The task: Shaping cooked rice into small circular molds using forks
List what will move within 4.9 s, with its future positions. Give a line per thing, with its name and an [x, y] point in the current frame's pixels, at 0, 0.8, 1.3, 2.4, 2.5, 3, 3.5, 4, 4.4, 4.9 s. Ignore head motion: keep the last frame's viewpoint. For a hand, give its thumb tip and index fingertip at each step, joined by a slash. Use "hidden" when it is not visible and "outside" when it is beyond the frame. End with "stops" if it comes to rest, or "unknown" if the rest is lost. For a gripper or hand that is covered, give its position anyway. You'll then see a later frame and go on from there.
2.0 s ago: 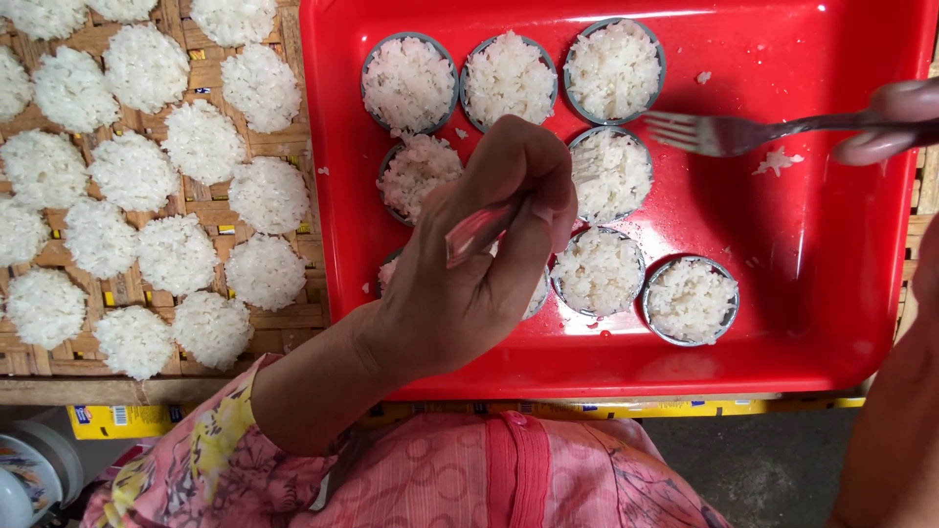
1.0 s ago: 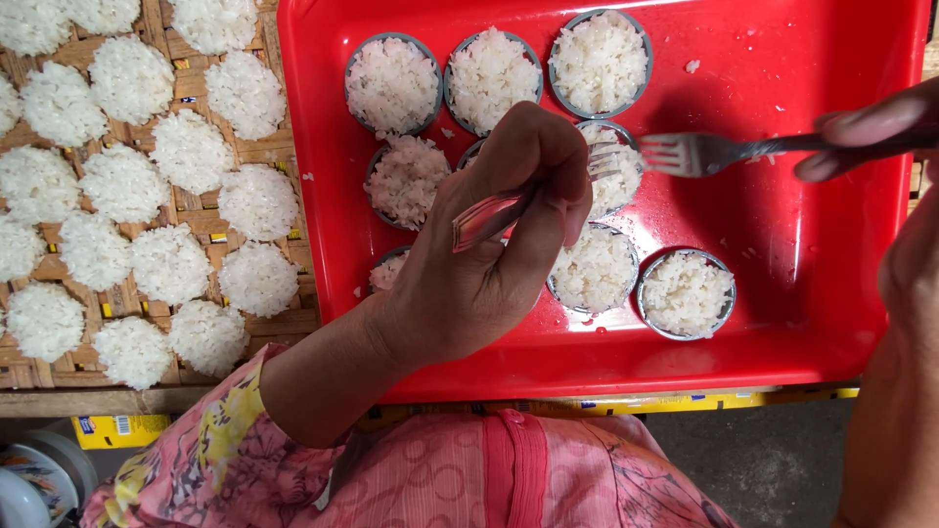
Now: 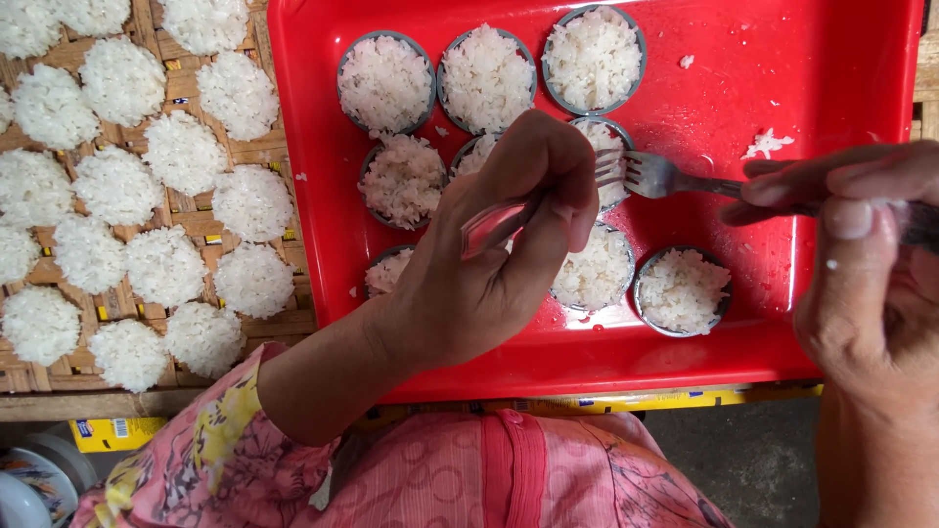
metal fork with ridged handle: [518, 211] [491, 173] [487, 166] [459, 213] [455, 218] [483, 226] [513, 223] [476, 212] [379, 91] [422, 97]
metal fork with ornate handle: [763, 194] [780, 137] [774, 123] [752, 165] [759, 171] [781, 172] [785, 184] [802, 170] outside [742, 81]
left hand: [562, 219]/[586, 195] [526, 191]/[554, 158] [515, 183]/[543, 158] [496, 224]/[523, 203] [493, 225]/[518, 204] [525, 234]/[555, 213] [553, 229]/[582, 204] [510, 224]/[543, 199] [424, 103]/[444, 79] [467, 110]/[477, 88]
right hand: [871, 196]/[857, 179] outside/[871, 108] outside/[904, 79] [909, 138]/[885, 118] [927, 140]/[892, 125] outside/[892, 157] outside/[888, 172] outside/[901, 151] outside [890, 45]/[865, 32]

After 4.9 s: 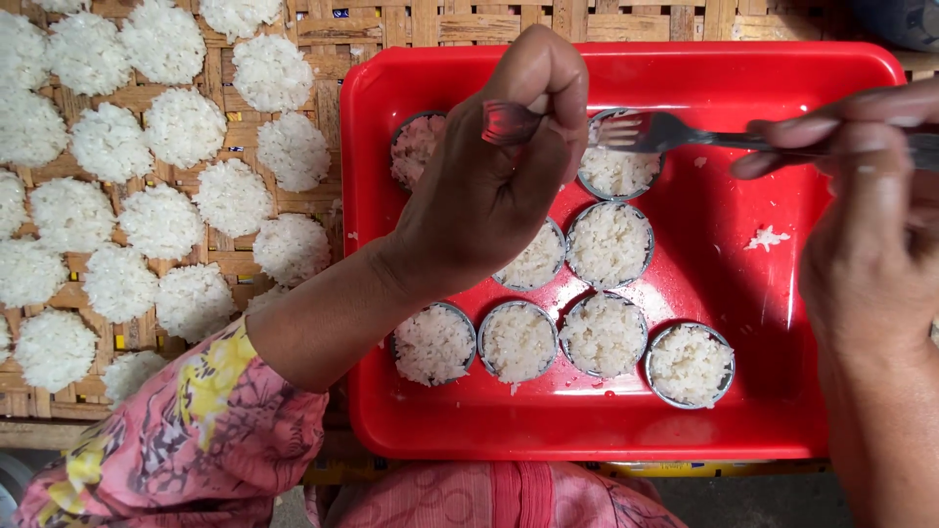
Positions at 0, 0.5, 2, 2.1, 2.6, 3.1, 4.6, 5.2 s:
metal fork with ridged handle: [531, 125] [531, 124] [523, 104] [527, 105] [395, 138] [402, 156] [371, 141] [371, 142]
metal fork with ornate handle: [756, 142] [756, 128] [807, 106] [777, 123] [735, 125] [719, 121] [677, 123] [673, 130]
left hand: [565, 136]/[576, 120] [562, 136]/[574, 121] [548, 124]/[572, 107] [550, 127]/[576, 106] [451, 134]/[453, 124] [446, 165]/[451, 144] [418, 147]/[415, 129] [413, 157]/[409, 133]
right hand: [872, 119]/[851, 109] [866, 107]/[865, 90] outside [917, 94]/[922, 72] [833, 105]/[843, 76] [815, 109]/[835, 83] [758, 102]/[772, 79] [752, 105]/[774, 84]

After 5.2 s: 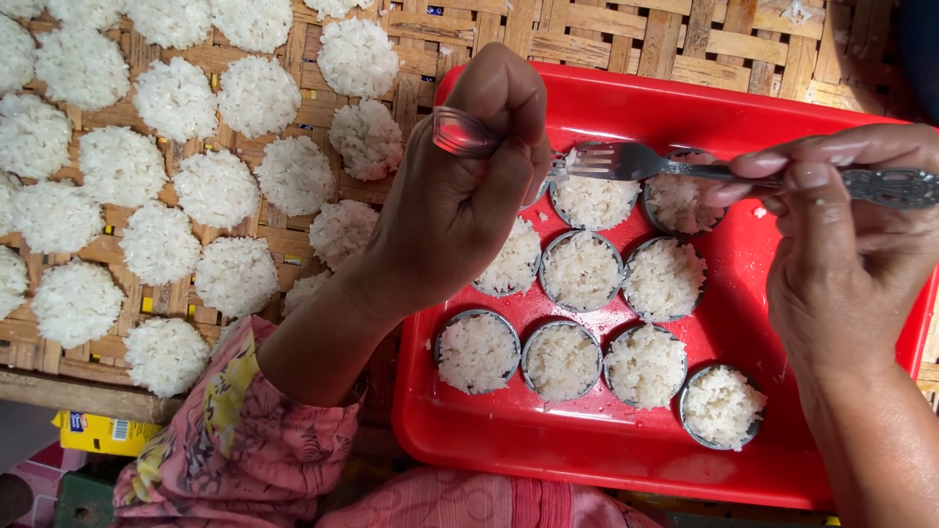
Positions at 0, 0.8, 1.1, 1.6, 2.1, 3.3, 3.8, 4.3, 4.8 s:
metal fork with ridged handle: [484, 141] [436, 131] [408, 172] [374, 164] [374, 170] [408, 239] [380, 224] [378, 220] [369, 220]
metal fork with ornate handle: [741, 175] [739, 170] [696, 158] [665, 177] [653, 192] [673, 208] [681, 211] [668, 195] [660, 208]
left hand: [516, 161]/[528, 137] [478, 149]/[499, 117] [439, 169]/[442, 153] [408, 157]/[411, 139] [412, 172]/[414, 154] [447, 251]/[439, 220] [418, 229]/[411, 221] [418, 234]/[408, 223] [411, 228]/[409, 220]
right hand: [824, 162]/[848, 145] [848, 163]/[850, 144] [772, 146]/[769, 132] [729, 166]/[736, 155] [711, 176]/[721, 165] [777, 180]/[752, 182] [784, 185]/[780, 171] [772, 181]/[769, 164] [747, 195]/[744, 174]

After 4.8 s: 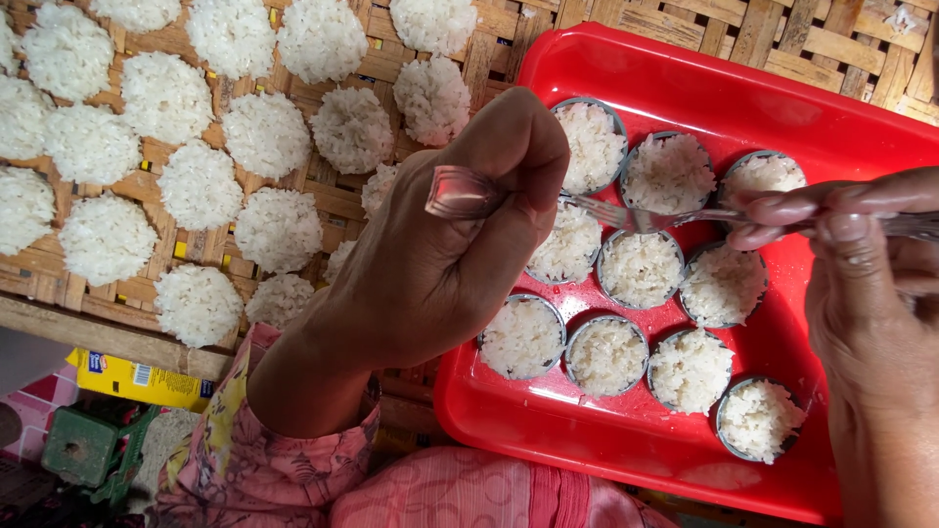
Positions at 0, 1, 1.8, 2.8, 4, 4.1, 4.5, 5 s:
metal fork with ridged handle: [487, 197] [505, 204] [497, 207] [494, 211] [580, 242] stops
metal fork with ornate handle: [741, 217] [735, 216] [750, 220] [740, 242] [800, 238] [820, 229] [801, 236] [813, 238]
left hand: [528, 210]/[541, 204] [540, 218]/[548, 214] [526, 231]/[540, 220] [523, 240]/[546, 231] [606, 265]/[639, 258] [604, 262]/[633, 260] [605, 254]/[635, 243] [600, 258]/[628, 247]
right hand: [847, 219]/[844, 196] [842, 210]/[838, 194] [856, 201]/[862, 173] [834, 220]/[839, 194] outside/[928, 230] outside/[933, 236] outside/[920, 222] outside/[919, 241]

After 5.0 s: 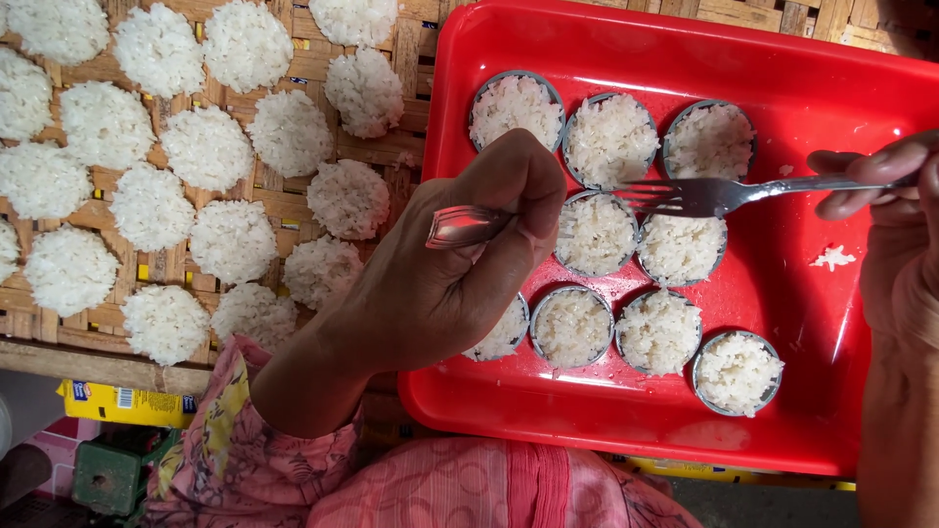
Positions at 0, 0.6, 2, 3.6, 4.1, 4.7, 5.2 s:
metal fork with ridged handle: [491, 223] [496, 225] [508, 234] [508, 229] [464, 251] [495, 329] [500, 312]
metal fork with ornate handle: [778, 186] [763, 201] [775, 229] [726, 273] [773, 312] [736, 302] [746, 298]
left hand: [522, 240]/[539, 228] [526, 243]/[543, 234] [534, 257]/[556, 254] [535, 241]/[558, 232] [514, 268]/[535, 251] [523, 339]/[546, 332] [527, 323]/[546, 315]
right hand: outside/[885, 176] [899, 170]/[879, 162] [909, 196]/[863, 214] [839, 273]/[816, 266] [917, 372]/[870, 314] [824, 311]/[832, 302] [864, 291]/[837, 287]

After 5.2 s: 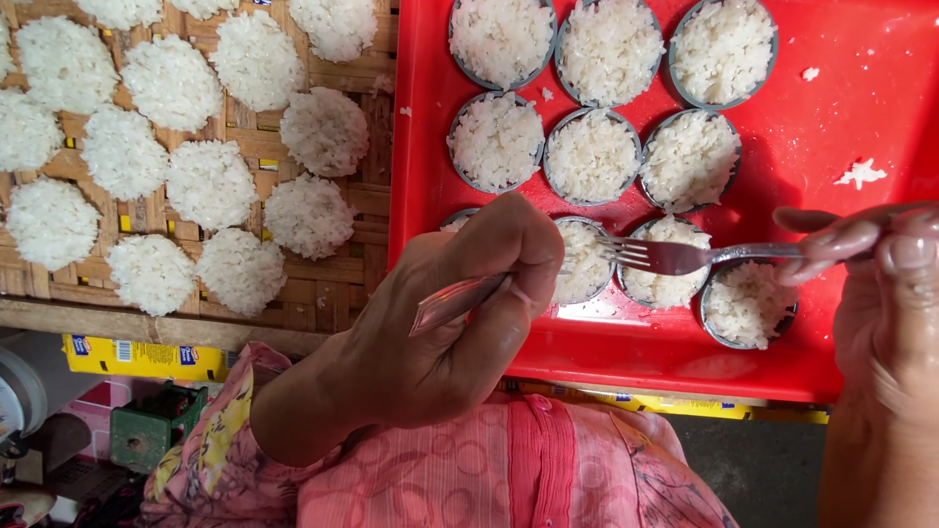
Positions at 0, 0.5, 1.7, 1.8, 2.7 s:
metal fork with ridged handle: [478, 290] [454, 290] [461, 348] [457, 343] [323, 298]
metal fork with ornate handle: [770, 251] [756, 244] [732, 302] [739, 292] [688, 233]
left hand: [511, 301]/[533, 295] [489, 299]/[513, 293] [501, 340]/[520, 342] [497, 336]/[511, 343] [366, 297]/[381, 294]
right hand: [914, 244]/[881, 239] [902, 237]/[878, 225] [860, 307]/[857, 290] [874, 301]/[872, 282] [769, 225]/[798, 205]

